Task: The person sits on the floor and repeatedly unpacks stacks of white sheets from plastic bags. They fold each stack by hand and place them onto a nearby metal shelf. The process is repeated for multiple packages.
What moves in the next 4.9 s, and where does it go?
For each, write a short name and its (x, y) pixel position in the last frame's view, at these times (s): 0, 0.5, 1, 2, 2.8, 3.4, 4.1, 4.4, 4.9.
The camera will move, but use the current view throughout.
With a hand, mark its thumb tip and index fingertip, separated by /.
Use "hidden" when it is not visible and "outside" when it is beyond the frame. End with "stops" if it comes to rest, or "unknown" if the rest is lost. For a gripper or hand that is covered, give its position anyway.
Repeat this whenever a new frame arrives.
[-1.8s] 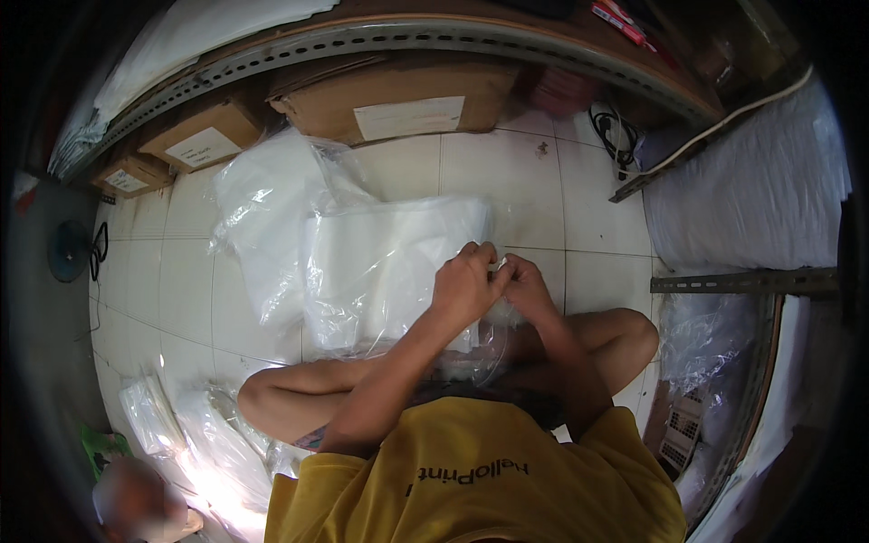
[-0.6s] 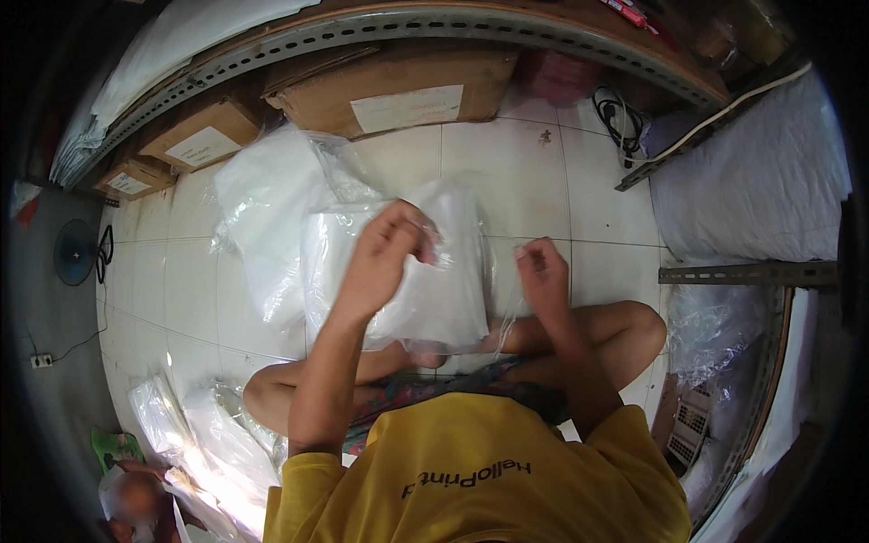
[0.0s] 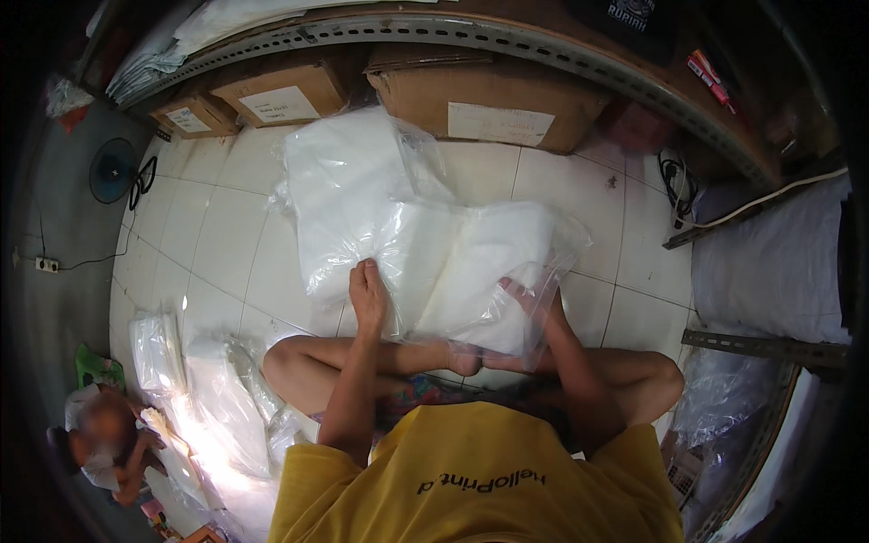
clear plastic bag: (468, 274) (338, 244) (279, 467) (296, 459) hidden hidden hidden hidden hidden
stack of white sheets: (475, 271) (495, 234) (511, 220) (514, 218) (513, 214) (516, 209) (518, 206) (514, 206) (508, 212)
left hand: (372, 258)/(374, 257) (183, 258)/(186, 250) (195, 461)/(184, 460) (206, 415)/(195, 415) (507, 286)/(510, 271) (504, 302)/(506, 286) (523, 277)/(524, 264) (562, 225)/(555, 227) (577, 274)/(581, 249)
right hand: (506, 282)/(528, 257) (566, 233)/(579, 209) (576, 222)/(583, 204) (574, 228)/(592, 223) (564, 243)/(574, 235) (566, 244)/(576, 235) (564, 242)/(565, 237) (562, 243)/(576, 225) (556, 223)/(567, 219)

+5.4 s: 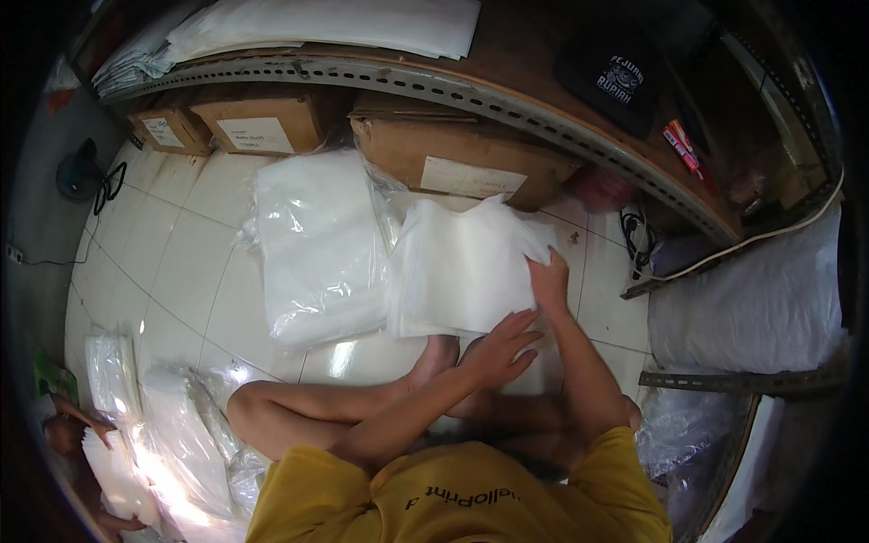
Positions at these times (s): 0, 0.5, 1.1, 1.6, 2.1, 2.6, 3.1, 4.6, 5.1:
stack of white sheets: (472, 267) (488, 291) (484, 307) (609, 294) (655, 292) (622, 316) (629, 319) (576, 322) (587, 322)
left hand: (529, 355)/(538, 336) (312, 364)/(326, 340) (366, 398)/(377, 346) (406, 371)/(416, 306) (447, 289)/(512, 282) (462, 314)/(504, 320) (522, 305)/(532, 303) (560, 377)/(552, 333) (567, 405)/(584, 370)
right hand: (529, 254)/(536, 249) (580, 196)/(584, 179) (550, 268)/(549, 253) (738, 257)/(728, 210) unknown

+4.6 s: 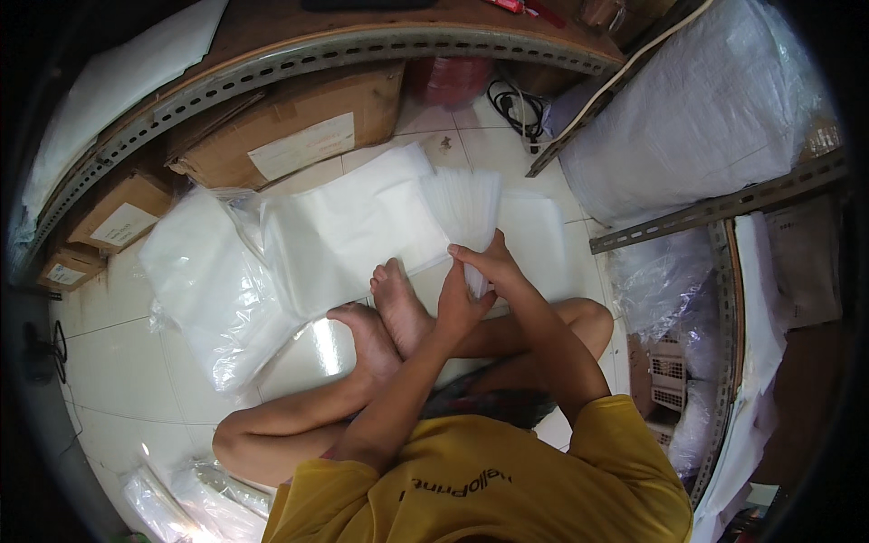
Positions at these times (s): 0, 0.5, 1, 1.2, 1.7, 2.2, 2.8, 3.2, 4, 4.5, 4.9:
stack of white sheets: (482, 228) (494, 223) (563, 186) (465, 247) (514, 168) (519, 222) (474, 234) (478, 233) (529, 214) (521, 214) (481, 240)
left hand: (493, 292)/(462, 252) (514, 317)/(513, 275) (390, 315)/(375, 292) (377, 321)/(366, 299) (395, 301)/(399, 280) (358, 283)/(398, 265) (412, 254)/(403, 238) (429, 242)/(420, 244) (464, 260)/(457, 235) (459, 261)/(455, 244) (428, 243)/(426, 231)
right hand: (453, 249)/(484, 231) (494, 255)/(498, 244) (615, 246)/(615, 208) (564, 221)/(568, 188) (628, 241)/(616, 148) (666, 227)/(661, 183) (542, 247)/(537, 234) (534, 246)/(542, 230) (558, 253)/(569, 232) (552, 269)/(556, 245) (545, 238)/(556, 213)

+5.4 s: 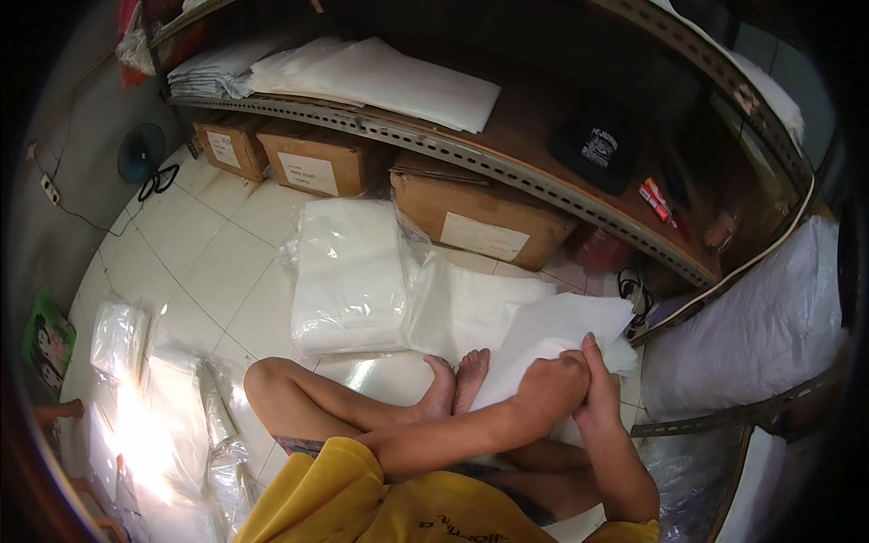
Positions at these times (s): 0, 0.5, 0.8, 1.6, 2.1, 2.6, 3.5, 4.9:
stack of white sheets: (550, 346) (551, 324) (494, 326) (434, 125) (420, 94) (438, 116) (422, 98) (414, 101)
left hand: (570, 384)/(569, 365) (381, 291)/(411, 288) (364, 330)/(420, 320) (325, 108)/(339, 118) (367, 38)/(367, 36) (400, 72)/(411, 34) (370, 112)/(388, 70) (341, 202)/(338, 175)
right hand: (587, 340)/(575, 342) (670, 261)/(666, 222) (631, 216)/(636, 189) (577, 68)/(569, 76) (508, 92)/(511, 96) (524, 109)/(537, 97) (457, 70)/(477, 60) (463, 130)/(457, 130)

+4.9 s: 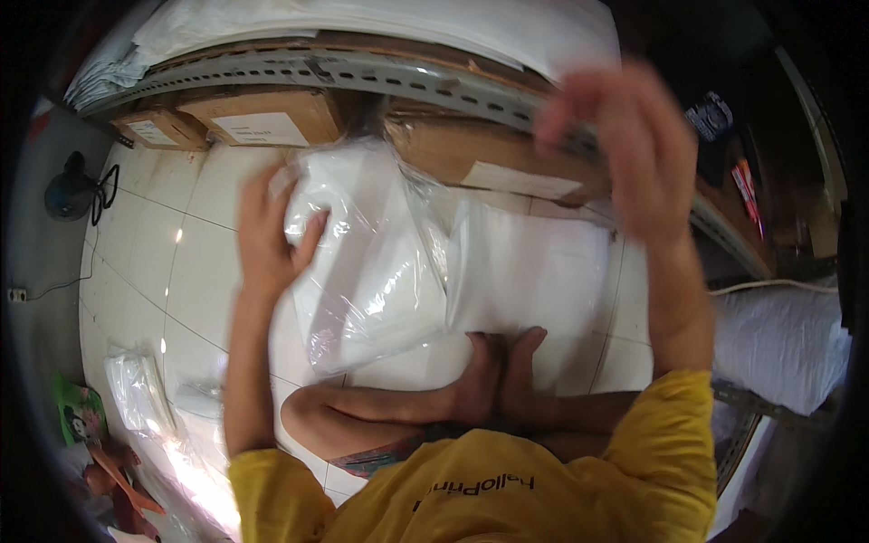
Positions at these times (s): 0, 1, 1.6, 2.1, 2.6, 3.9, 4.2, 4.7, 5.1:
stack of white sheets: (527, 269) (536, 271) (567, 290) (384, 362) (374, 453) (629, 356) (639, 358) (570, 330) (576, 341)
left hand: (323, 212)/(304, 172) (480, 291)/(470, 282) (556, 395)/(550, 369) (358, 446)/(339, 408) (367, 428)/(387, 389) (426, 380)/(483, 331) (504, 363)/(493, 314) (551, 338)/(521, 301) (550, 359)/(525, 315)
right hand: (569, 104)/(538, 86) (475, 273)/(491, 256) (565, 266)/(572, 255) (386, 243)/(383, 182) (398, 405)/(393, 393) (795, 312)/(792, 274) (770, 340)/(760, 316) (614, 332)/(631, 325) (549, 333)/(572, 306)

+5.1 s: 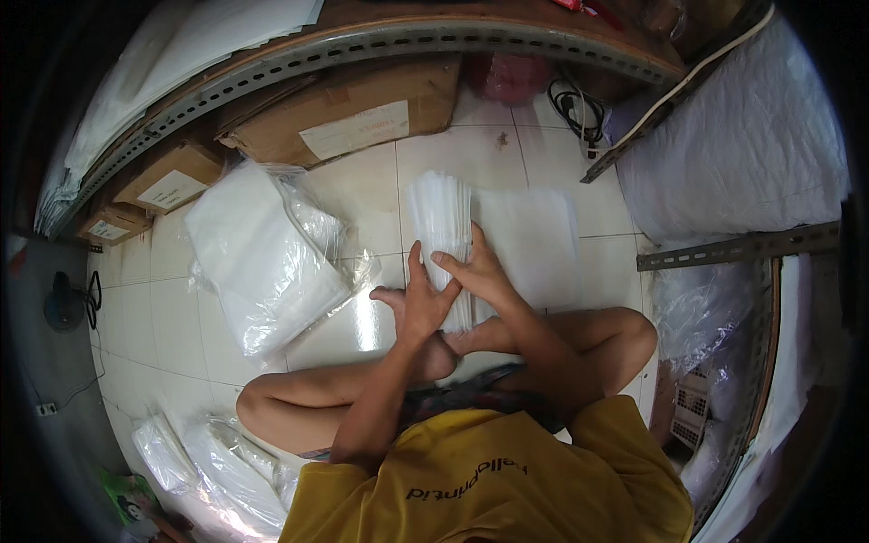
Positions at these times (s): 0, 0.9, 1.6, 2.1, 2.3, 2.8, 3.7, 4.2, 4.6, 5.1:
stack of white sheets: (475, 251) (466, 253) (465, 252) (462, 249) (466, 250) (463, 251) (468, 248) (475, 249) (481, 239) (522, 238)
left hand: (459, 282)/(414, 247) (451, 292)/(428, 272) (441, 266)/(426, 265) (448, 265)/(422, 259) (446, 264)/(424, 259) (445, 268)/(423, 255) (460, 261)/(427, 252) (461, 272)/(429, 256) (484, 279)/(460, 256) (549, 355)/(545, 296)
right hand: (438, 253)/(465, 219) (468, 259)/(471, 242) (465, 272)/(479, 227) (443, 282)/(462, 230) (465, 269)/(472, 235) (458, 281)/(472, 230) (459, 282)/(475, 227) (475, 272)/(485, 242) (481, 261)/(480, 237) (530, 253)/(536, 232)

